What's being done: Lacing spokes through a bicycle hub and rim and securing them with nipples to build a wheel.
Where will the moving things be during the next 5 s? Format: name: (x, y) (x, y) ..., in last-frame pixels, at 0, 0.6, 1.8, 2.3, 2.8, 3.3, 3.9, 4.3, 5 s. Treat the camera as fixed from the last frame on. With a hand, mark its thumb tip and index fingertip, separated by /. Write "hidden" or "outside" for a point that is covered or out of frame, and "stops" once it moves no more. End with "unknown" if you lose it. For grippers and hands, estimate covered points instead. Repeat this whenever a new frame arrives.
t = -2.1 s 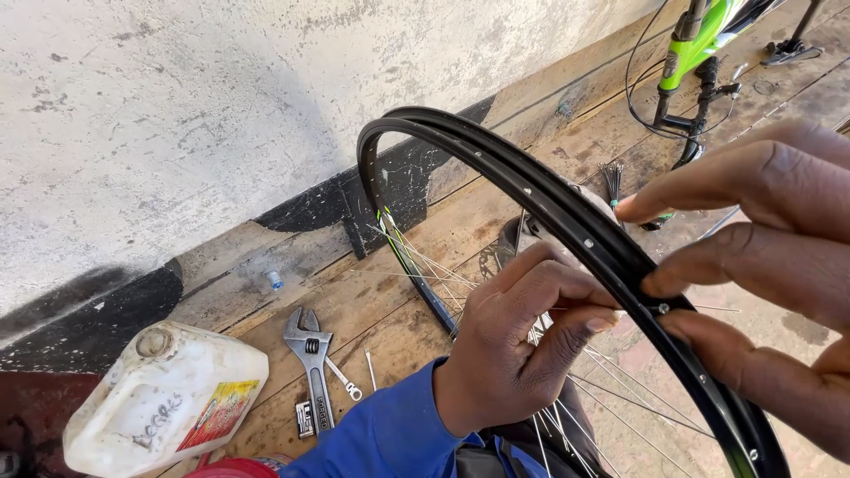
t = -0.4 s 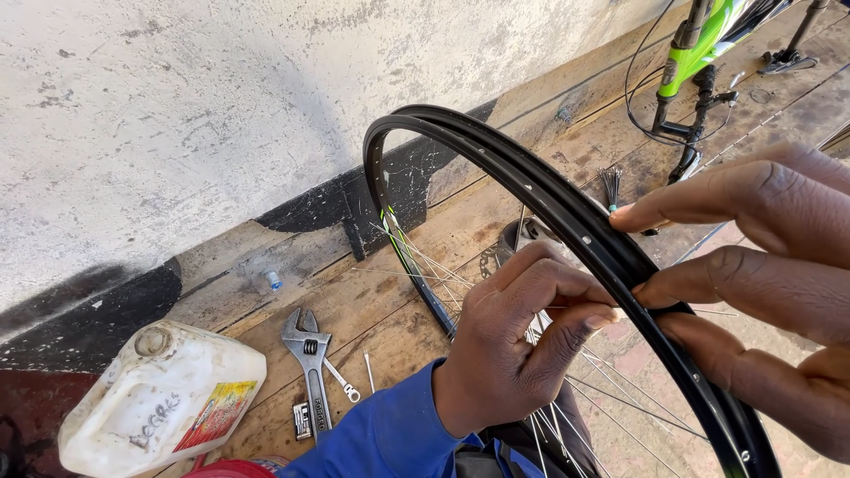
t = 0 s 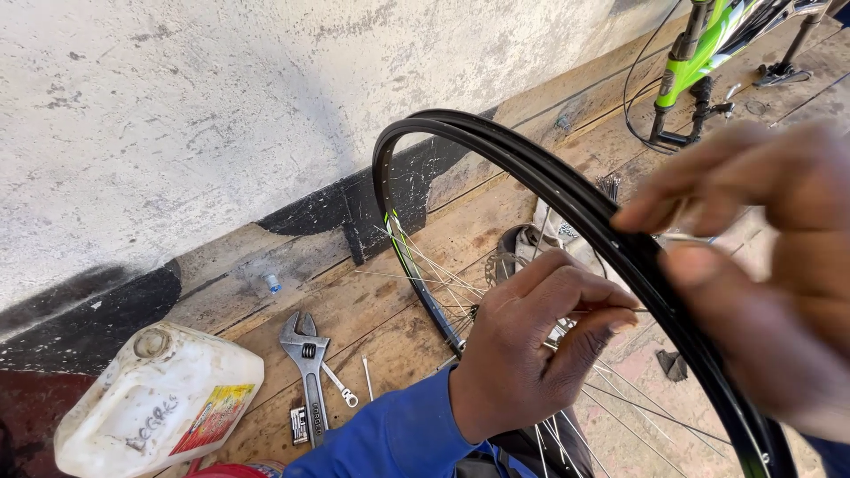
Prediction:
black bicycle wheel with hub and loose spokes: (564, 303) (546, 308) (543, 320) stops
small silver spoke nipple: hidden (625, 270) hidden hidden (616, 316) (613, 315) (620, 312) (614, 309) (616, 284)
left hand: (627, 311)/(630, 308) (541, 242)/(548, 236) (555, 264)/(526, 273) (560, 266)/(541, 266) (560, 273)/(537, 262) (565, 274)/(550, 265) (562, 271)/(563, 244) (567, 270)/(550, 253) (559, 249)/(546, 235)

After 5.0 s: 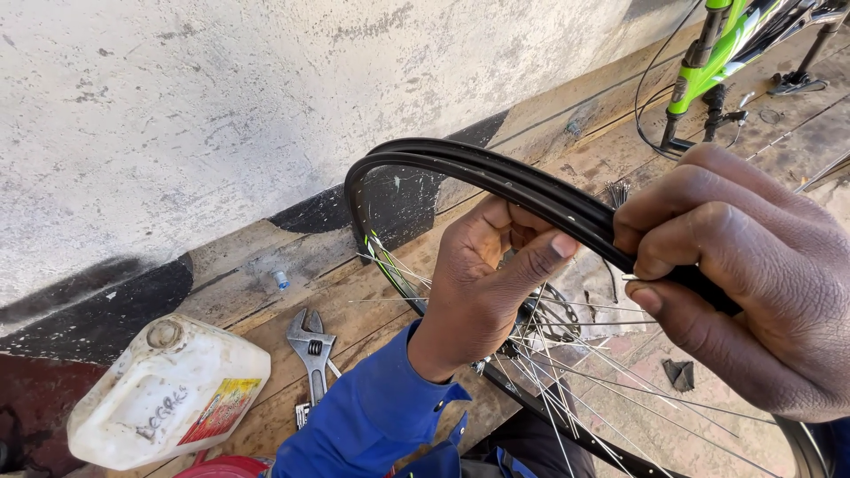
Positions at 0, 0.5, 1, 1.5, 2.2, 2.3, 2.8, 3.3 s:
small silver spoke nipple: (630, 278) (627, 273) (627, 275) (627, 278) (631, 275) (630, 280) (630, 277) (758, 248)
right hand: (640, 288)/(652, 276) (638, 281)/(652, 274) (635, 283)/(652, 272) (637, 286)/(650, 277) (636, 279)/(653, 272) (637, 284)/(652, 275) (637, 284)/(652, 274) (743, 242)/(756, 259)

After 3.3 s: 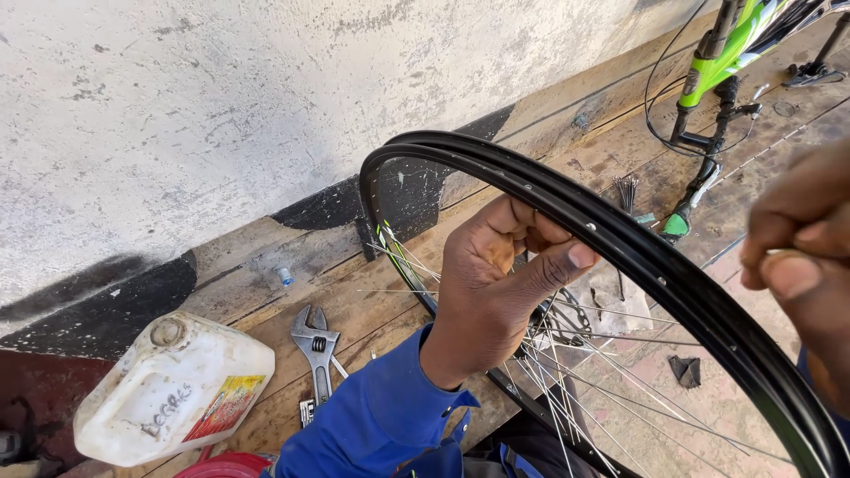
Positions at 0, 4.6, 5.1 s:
black bicycle wheel with hub and loose spokes: (574, 312) (584, 327) (568, 323)
left hand: (586, 253)/(572, 242) (616, 296)/(634, 307) (594, 279)/(611, 288)

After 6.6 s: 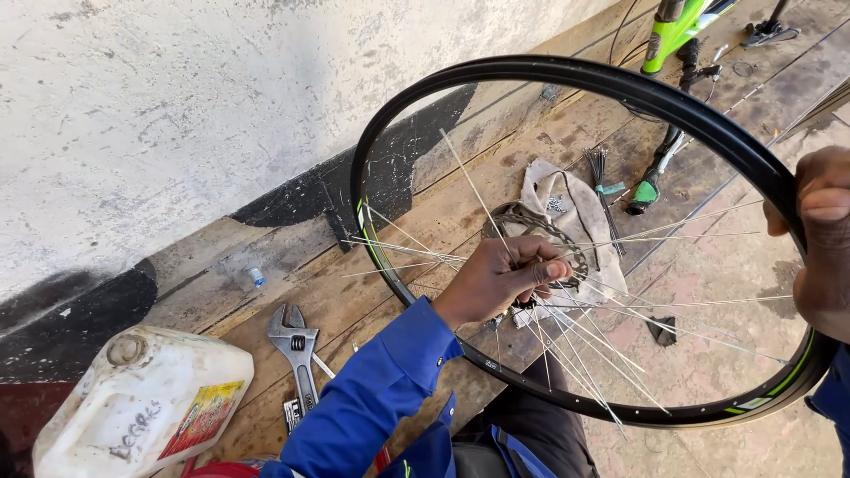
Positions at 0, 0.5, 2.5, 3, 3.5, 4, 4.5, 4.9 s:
black bicycle wheel with hub and loose spokes: (582, 250) (571, 244) (554, 220) (475, 190) (435, 211) (452, 223) (456, 228) (427, 234)
left hand: (561, 270)/(563, 274) (536, 245)/(552, 250) (428, 233)/(449, 239) (440, 182)/(453, 200) (533, 266)/(537, 246) (571, 313)/(576, 247) (426, 240)/(343, 239) (488, 275)/(464, 237)
right hand: (819, 174)/(790, 233) (809, 156)/(788, 228) unknown

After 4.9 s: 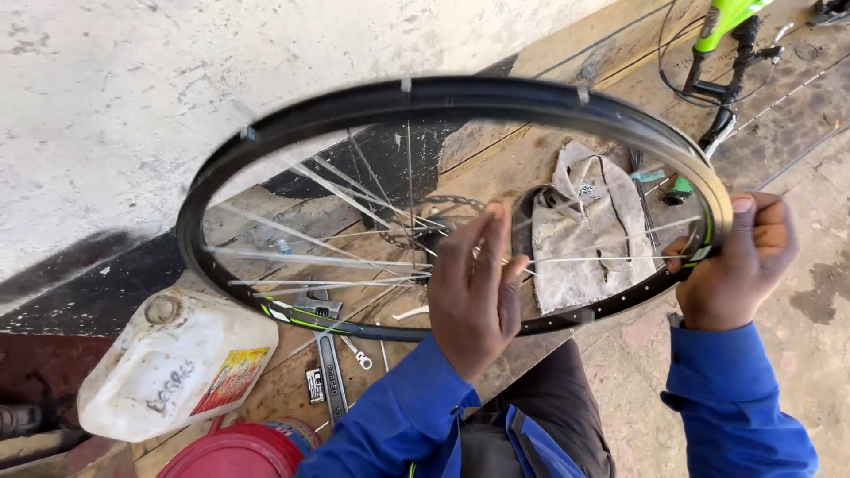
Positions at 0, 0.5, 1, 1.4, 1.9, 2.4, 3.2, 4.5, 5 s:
black bicycle wheel with hub and loose spokes: (454, 212) (500, 187) (461, 212) (441, 199) (448, 203) (454, 207) (440, 196) (418, 178) (438, 183)
beige cloth rag: (590, 232) (590, 232) (590, 232) (590, 232) (578, 212) (577, 224) (589, 213) (589, 229) (583, 229)
left hand: (521, 255)/(500, 214) (568, 314)/(539, 130) (500, 214)/(518, 221) (536, 225)/(525, 194) (537, 214)/(527, 210) (540, 215)/(533, 212) (529, 197)/(524, 196) (520, 183)/(509, 173) (533, 177)/(528, 187)
right hand: (743, 201)/(725, 211) (847, 155)/(803, 200) (794, 140)/(769, 166) (599, 235)/(592, 232) (564, 192)/(567, 185) (596, 189)/(591, 181) (531, 289)/(538, 266) (544, 288)/(547, 277) (459, 263)/(481, 253)

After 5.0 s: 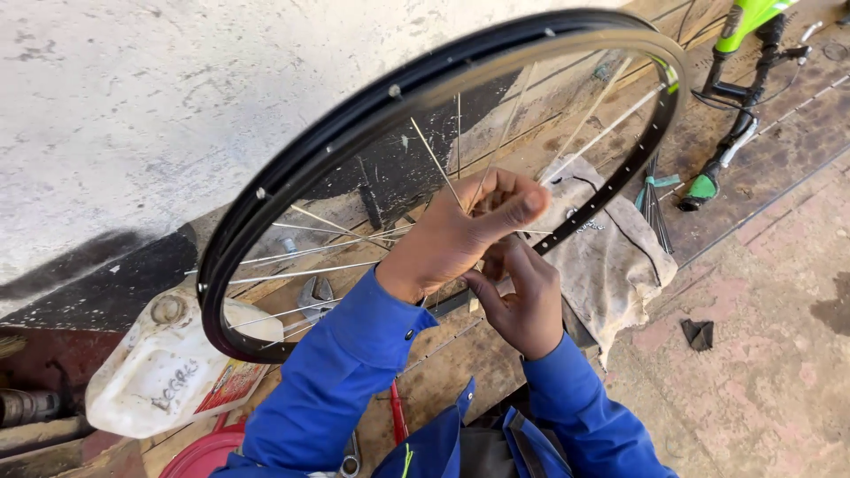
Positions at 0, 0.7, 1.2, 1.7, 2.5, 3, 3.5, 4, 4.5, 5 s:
black bicycle wheel with hub and loose spokes: (441, 193) (473, 204) (463, 211) (444, 210) (451, 194) (459, 199) (467, 202) (479, 204) (490, 208) (531, 202)
left hand: (537, 192)/(533, 199) (549, 224)/(505, 160) (399, 222)/(395, 165) (377, 191)/(381, 86) (390, 177)/(393, 77) (415, 185)/(417, 90) (433, 183)/(425, 79) (443, 195)/(443, 94) (472, 219)/(472, 109) (485, 258)/(489, 159)
right hand: (462, 273)/(484, 264) (477, 283)/(485, 298) (476, 272)/(463, 270) (541, 230)/(518, 244) (424, 296)/(415, 294) (427, 302)/(417, 317) (438, 315)/(439, 340) (433, 319)/(442, 338) (430, 335)/(434, 355) (556, 248)/(531, 241)

